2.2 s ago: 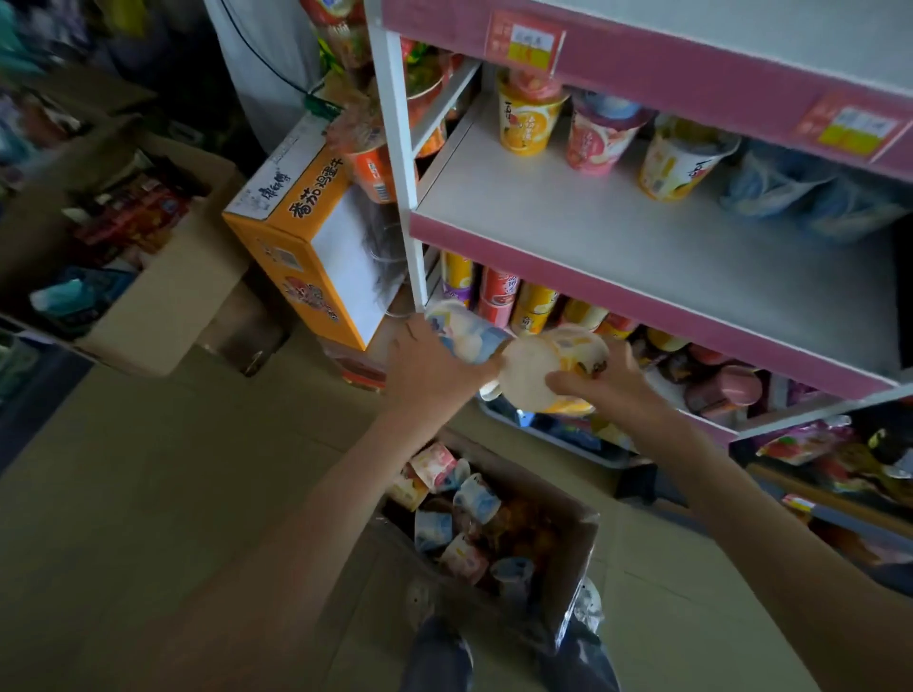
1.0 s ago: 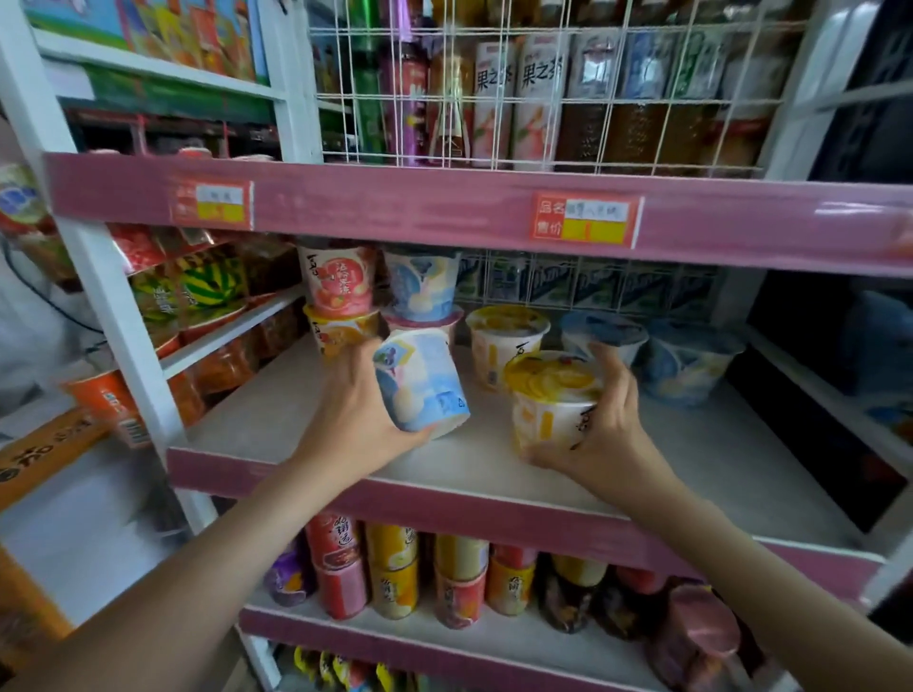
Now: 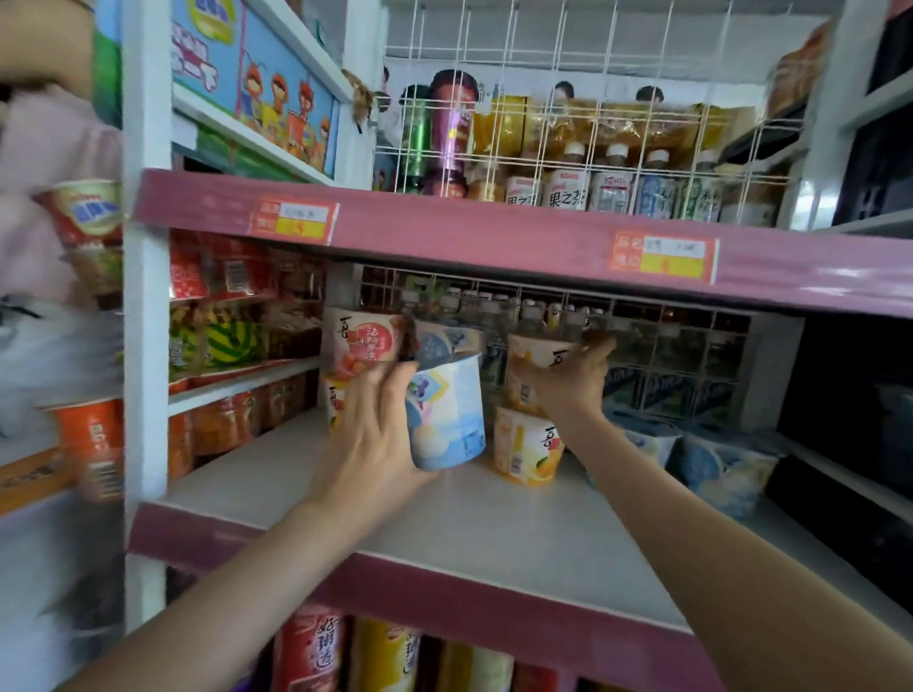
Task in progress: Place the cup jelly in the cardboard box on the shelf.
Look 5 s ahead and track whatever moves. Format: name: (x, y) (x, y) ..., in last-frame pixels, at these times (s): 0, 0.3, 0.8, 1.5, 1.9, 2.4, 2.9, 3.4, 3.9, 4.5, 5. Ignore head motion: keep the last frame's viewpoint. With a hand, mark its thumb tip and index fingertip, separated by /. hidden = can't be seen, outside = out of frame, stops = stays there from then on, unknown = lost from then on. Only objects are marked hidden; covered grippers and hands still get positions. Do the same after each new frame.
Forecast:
blue jelly cup: (445, 411) (473, 400) (647, 369) (644, 383) (638, 393) stops
blue jelly cup: hidden hidden hidden hidden hidden hidden hidden outside outside (405, 621) (513, 430)
blue jelly cup: outside outside outside outside outside outside outside outside outside (607, 535) (679, 495)
left hand: (442, 450)/(411, 362) (465, 445)/(444, 350) (581, 468)/(554, 329) (515, 457)/(545, 366) (400, 632)/(404, 565) unknown
right hand: (509, 353)/(597, 330) (511, 371)/(600, 318) (601, 394)/(661, 367) (596, 410)/(679, 384) outside/(526, 662) outside outside outside outside (617, 657)/(651, 479) (641, 541)/(718, 450)

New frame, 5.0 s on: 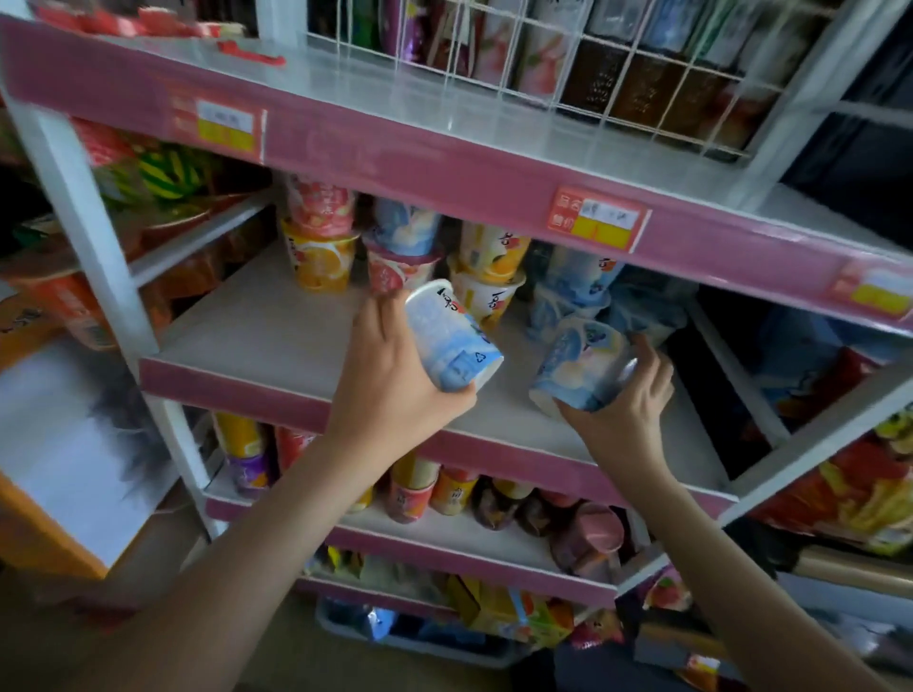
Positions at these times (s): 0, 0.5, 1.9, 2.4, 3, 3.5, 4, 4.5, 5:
blue jelly cup: (452, 338) (504, 347) (489, 348) (295, 294) (281, 294) stops
blue jelly cup: (582, 368) (607, 380) (639, 295) stops
left hand: (476, 387)/(411, 296) (516, 393)/(474, 314) (454, 377)/(480, 307) (286, 339)/(233, 237) (156, 458)/(151, 415) outside outside outside outside
right hand: (545, 397)/(624, 337) (590, 415)/(649, 342) (488, 391)/(561, 308) (286, 354)/(300, 303) (259, 453)/(290, 390) outside outside outside outside/(364, 683)

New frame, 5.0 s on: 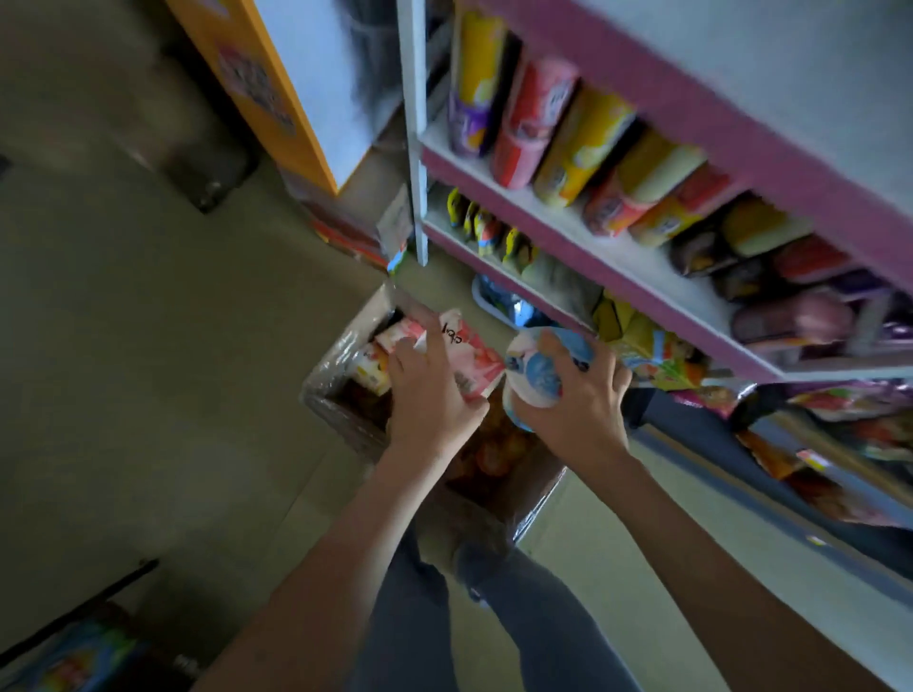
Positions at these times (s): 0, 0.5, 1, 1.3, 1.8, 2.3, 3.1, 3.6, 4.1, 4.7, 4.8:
blue jelly cup: (542, 371) (910, 32) outside outside outside outside stops
pink jelly cup: (464, 357) (704, 45) outside outside outside outside outside outside stops
left hand: (481, 390)/(430, 308) (604, 200)/outside (638, 18)/outside (638, 30)/outside (670, 39)/outside (837, 69)/outside outside (518, 261)/(518, 218) (401, 382)/(369, 352) (398, 382)/(357, 369) (396, 381)/(353, 371)
right hand: (511, 390)/(543, 336) (835, 64)/outside outside outside outside (864, 26)/outside (844, 24)/outside (661, 230)/(770, 150) (441, 379)/(457, 346) (384, 355)/(422, 323) (388, 356)/(423, 325)

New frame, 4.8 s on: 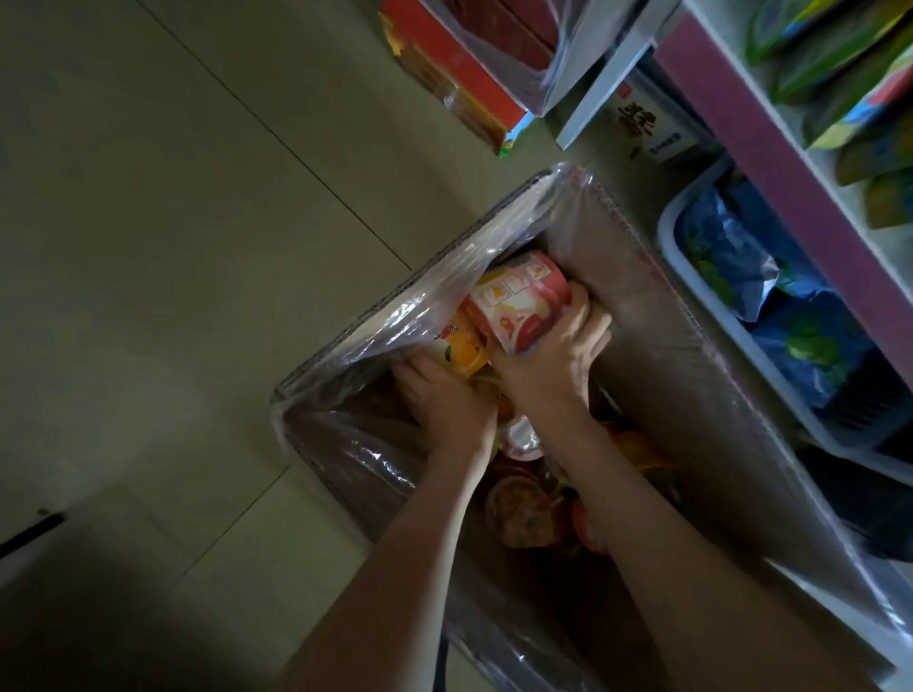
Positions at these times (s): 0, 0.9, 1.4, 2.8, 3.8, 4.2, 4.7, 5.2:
pink jelly cup: (519, 301) (561, 374) (592, 388) hidden hidden hidden hidden hidden
yellow jelly cup: (459, 347) (459, 332) (414, 358) hidden hidden hidden hidden hidden
left hand: (484, 382)/(405, 340) (497, 396)/(436, 342) (484, 379)/(475, 310) unknown
right hand: (485, 336)/(573, 285) (524, 424)/(609, 366) (548, 433)/(635, 383) unknown

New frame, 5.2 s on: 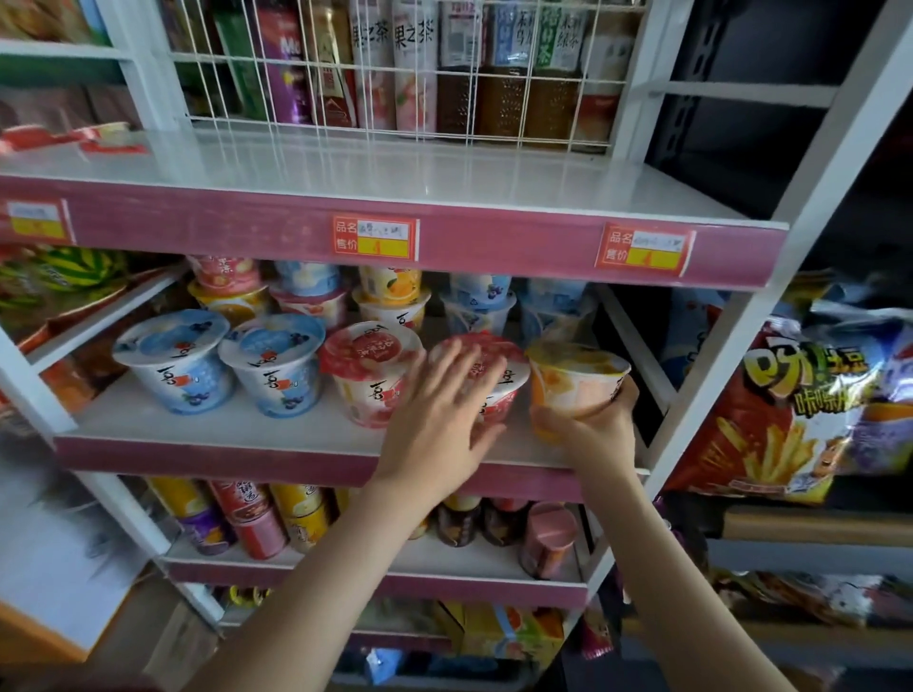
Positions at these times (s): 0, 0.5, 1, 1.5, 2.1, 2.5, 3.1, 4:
pink jelly cup: (485, 377) (473, 365) (445, 392) stops
blue jelly cup: outside outside outside outside outside outside (121, 567) (171, 305)
left hand: (493, 416)/(490, 356) (483, 400)/(485, 360) outside outside outside outside (93, 652)/(33, 510) (155, 385)/(103, 318)
right hand: (534, 409)/(604, 373) (540, 416)/(599, 395) outside/(352, 665) outside outside outside (3, 657)/(87, 584) (92, 356)/(182, 297)

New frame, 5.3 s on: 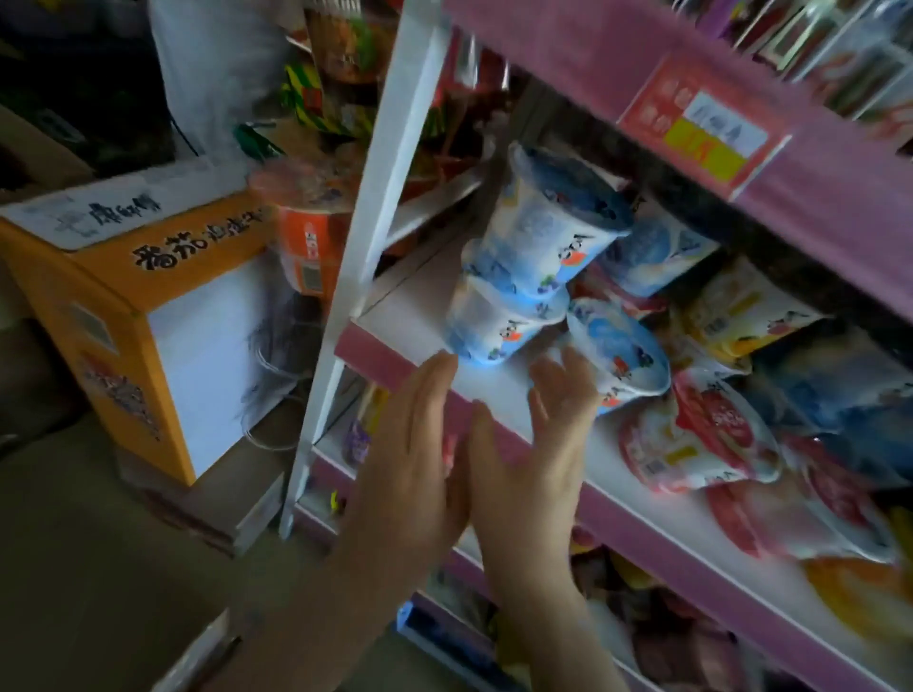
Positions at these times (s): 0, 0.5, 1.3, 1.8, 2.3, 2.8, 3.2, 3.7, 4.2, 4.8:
left hand: (478, 428)/(454, 353) outside outside outside outside unknown
right hand: (478, 403)/(553, 341) outside/(350, 677) outside outside outside unknown

